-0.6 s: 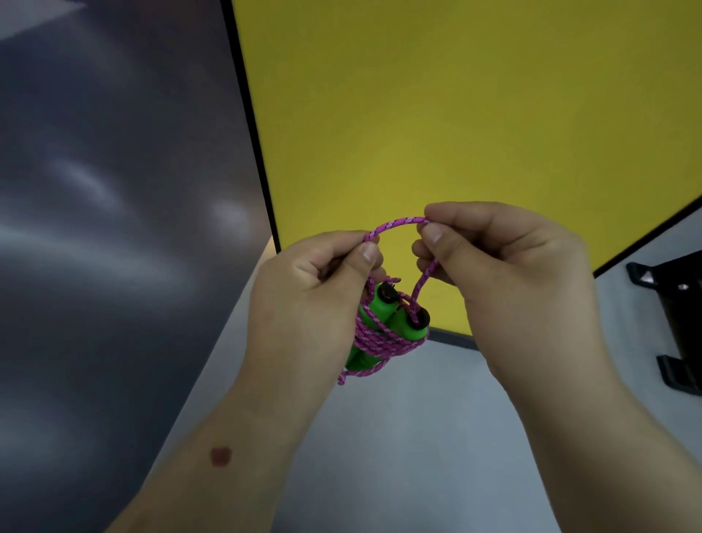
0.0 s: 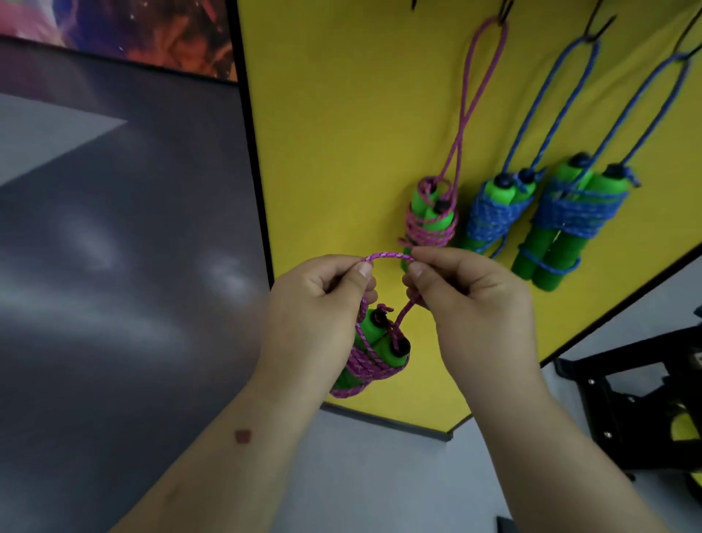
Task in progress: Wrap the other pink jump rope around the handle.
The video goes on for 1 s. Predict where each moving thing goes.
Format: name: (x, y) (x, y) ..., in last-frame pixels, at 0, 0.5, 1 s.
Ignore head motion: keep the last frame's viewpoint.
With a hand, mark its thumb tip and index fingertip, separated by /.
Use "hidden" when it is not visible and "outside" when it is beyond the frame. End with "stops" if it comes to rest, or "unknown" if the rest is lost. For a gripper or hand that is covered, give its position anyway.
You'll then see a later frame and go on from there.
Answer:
pink jump rope with green handles: (371, 352) (397, 155) (379, 126)
left hand: (364, 265)/(380, 272) (391, 21)/(416, 20) outside/(401, 13)
right hand: (417, 268)/(413, 254) (457, 19)/outside outside/(431, 23)

